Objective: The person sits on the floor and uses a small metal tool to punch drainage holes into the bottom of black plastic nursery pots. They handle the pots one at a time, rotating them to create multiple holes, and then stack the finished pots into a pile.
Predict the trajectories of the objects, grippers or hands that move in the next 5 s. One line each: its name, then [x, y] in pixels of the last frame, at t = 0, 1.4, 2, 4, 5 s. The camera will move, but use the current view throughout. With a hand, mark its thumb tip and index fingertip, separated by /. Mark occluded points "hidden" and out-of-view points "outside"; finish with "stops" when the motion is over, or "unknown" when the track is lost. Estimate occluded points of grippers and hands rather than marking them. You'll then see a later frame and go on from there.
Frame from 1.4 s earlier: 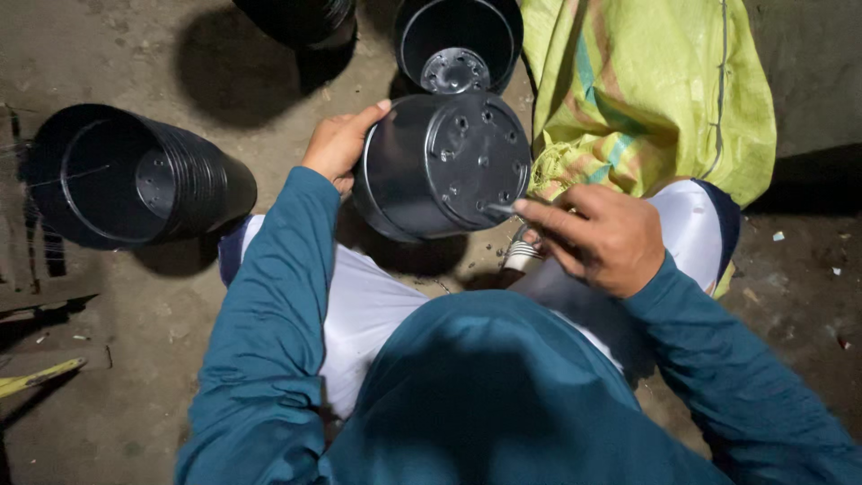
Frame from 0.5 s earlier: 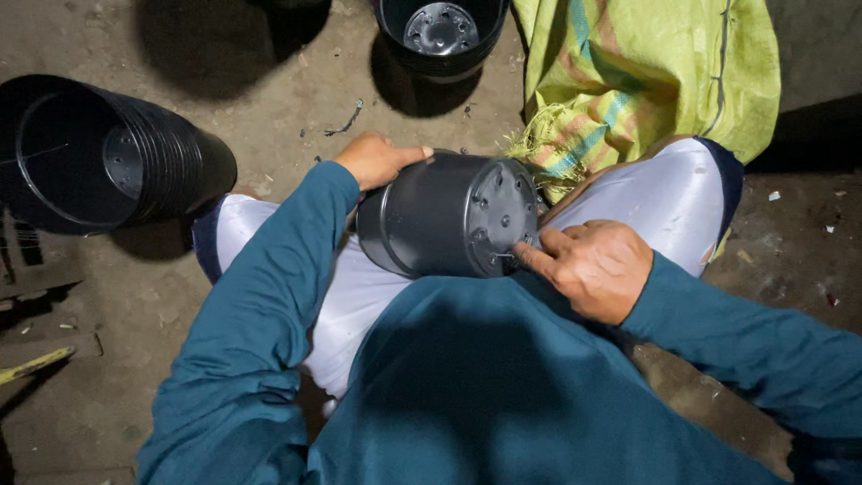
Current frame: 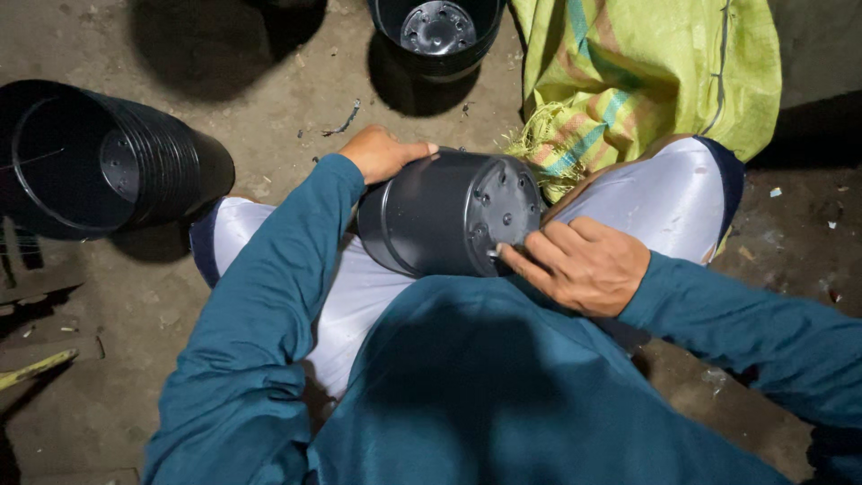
small metal knife: [500, 252] [522, 210] [528, 173] [569, 144] [498, 177]
black plastic nursery pot: [446, 214] [401, 98] [419, 101] hidden [432, 19]
left hand: [431, 151]/[396, 168] [306, 156]/[302, 151] [320, 116]/[319, 124] unknown
right hand: [542, 273]/[504, 241] [534, 206]/[518, 232] [549, 127]/[549, 140] [549, 143]/[550, 145] [544, 196]/[504, 166]

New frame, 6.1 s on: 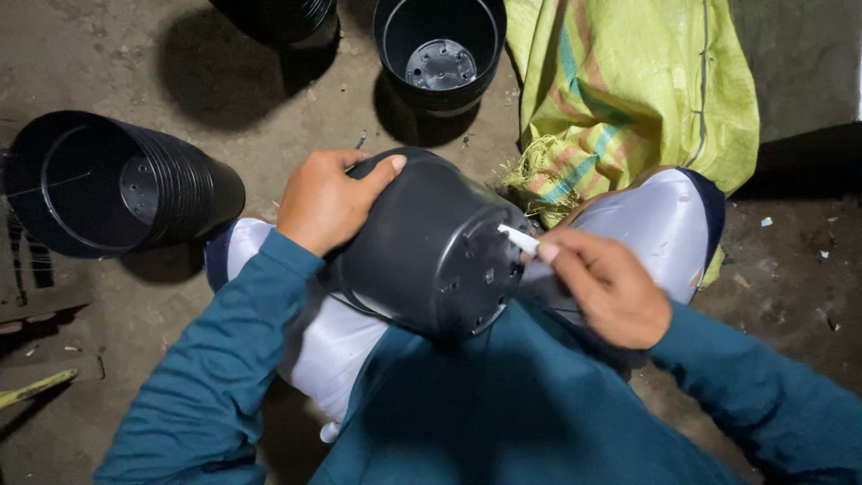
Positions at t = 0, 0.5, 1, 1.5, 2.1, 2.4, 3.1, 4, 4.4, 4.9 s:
small metal knife: [525, 242] [534, 237] [524, 256] [529, 251] [491, 227] [482, 220] [511, 258] [497, 248] [536, 241] [528, 233]
left hand: [399, 162]/[369, 166] [403, 164]/[369, 169] [416, 174]/[386, 186] [425, 173]/[398, 181] [425, 164]/[419, 178] [432, 167]/[415, 181] [433, 169]/[409, 180] [430, 176]/[409, 192] [411, 168]/[408, 185] [410, 161]/[408, 179]
right hand: [545, 253]/[528, 268] [554, 236]/[553, 264] [549, 277]/[539, 257] [592, 283]/[547, 241] [543, 254]/[503, 220] [543, 233]/[491, 205] [526, 252]/[511, 273] [560, 272]/[519, 229] [567, 260]/[552, 234] [553, 245]/[549, 233]

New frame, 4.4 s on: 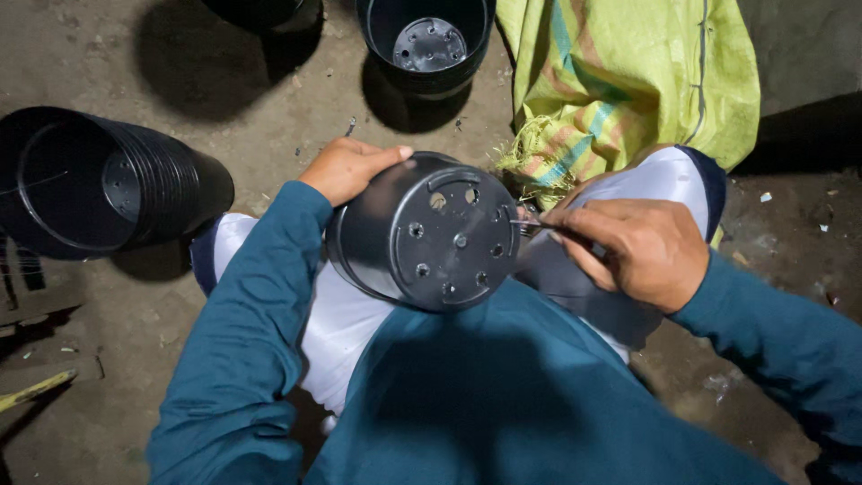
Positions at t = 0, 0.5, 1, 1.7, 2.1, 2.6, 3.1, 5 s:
small metal knife: [533, 224] [525, 216] [526, 233] [528, 225] [539, 219] [497, 232] [540, 161] [603, 137]
black plastic nursery pot: [423, 232] [422, 227] [425, 236] [424, 233] [415, 219] [420, 217] [411, 180] outside
left hand: [404, 154]/[401, 172] [403, 146]/[402, 165] [405, 154]/[388, 174] [407, 153]/[389, 171] [381, 134]/[376, 153] [387, 145]/[383, 170] [367, 106]/[357, 126] unknown
right hand: [566, 242]/[550, 216] [551, 227]/[547, 216] [542, 240]/[529, 238] [566, 251]/[551, 218] [562, 209]/[539, 235] [521, 246]/[504, 224] [556, 177]/[554, 163] [610, 140]/[615, 129]

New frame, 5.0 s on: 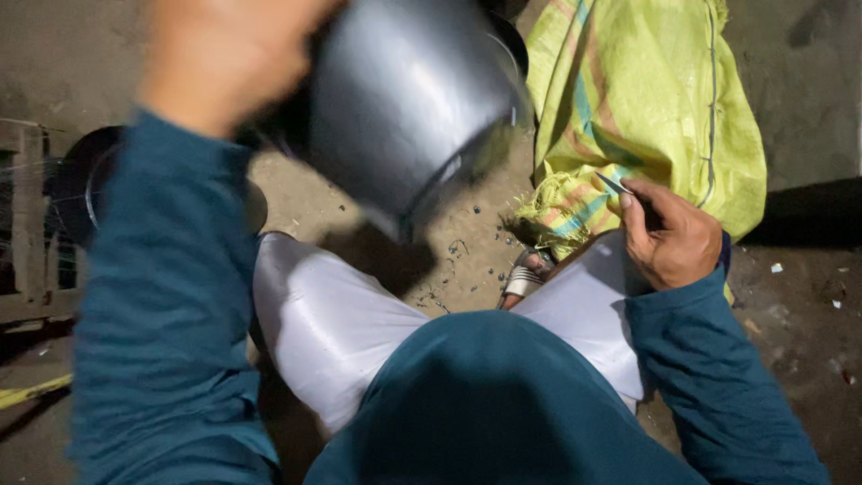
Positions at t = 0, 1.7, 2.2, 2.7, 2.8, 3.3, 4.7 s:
small metal knife: [620, 189] [588, 198] [584, 200] [586, 202] [585, 196] [583, 192] [628, 191]
black plastic nursery pot: hidden hidden hidden [420, 83] [447, 131] [469, 176] [453, 159]
right hand: [626, 192]/[631, 183] [592, 206]/[596, 191] [593, 209]/[598, 196] [592, 209]/[597, 195] [592, 206]/[597, 192] [592, 200]/[597, 188] [594, 189]/[591, 201]

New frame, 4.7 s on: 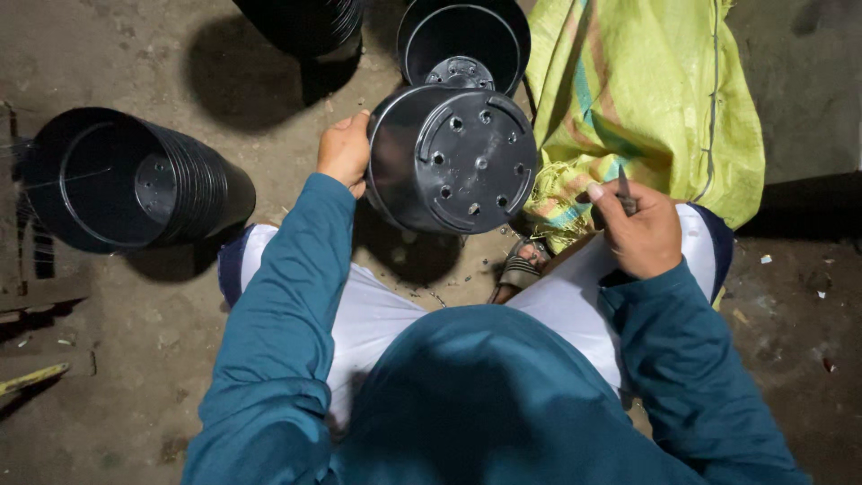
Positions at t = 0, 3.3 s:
small metal knife: [625, 193] [578, 196]
black plastic nursery pot: [450, 159] [476, 60]
left hand: [365, 109]/[381, 121] outside
right hand: [592, 191]/[588, 203] [557, 201]/[561, 204]

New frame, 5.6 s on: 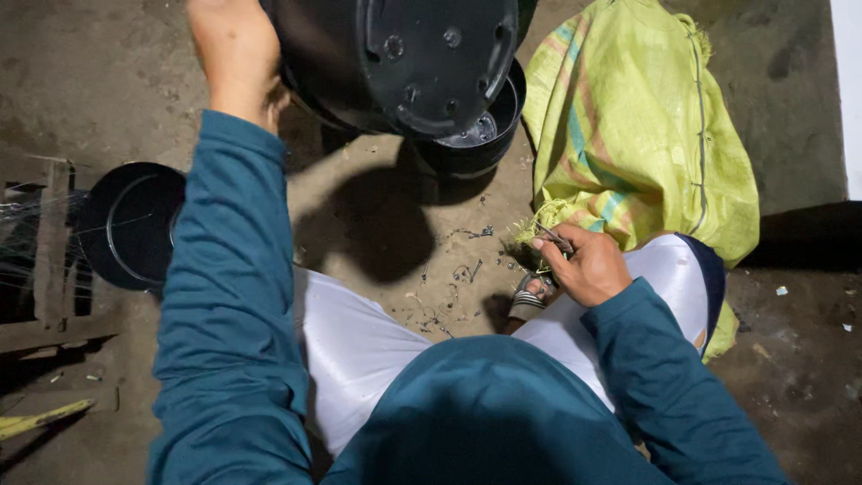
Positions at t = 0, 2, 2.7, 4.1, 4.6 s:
small metal knife: [556, 240] [498, 275] [502, 240] [562, 197] [551, 199]
black plastic nursery pot: [393, 57] [477, 97] [477, 97] hidden hidden
black plastic nursery pot: hidden [247, 37] [405, 219] [481, 105] [481, 105]
left hand: outside/[256, 2] outside/[93, 23] [312, 197]/[331, 200] unknown
right hand: [538, 244]/[548, 246] [494, 284]/[502, 281] [493, 247]/[509, 245] [538, 200]/[542, 196] [535, 206]/[537, 203]

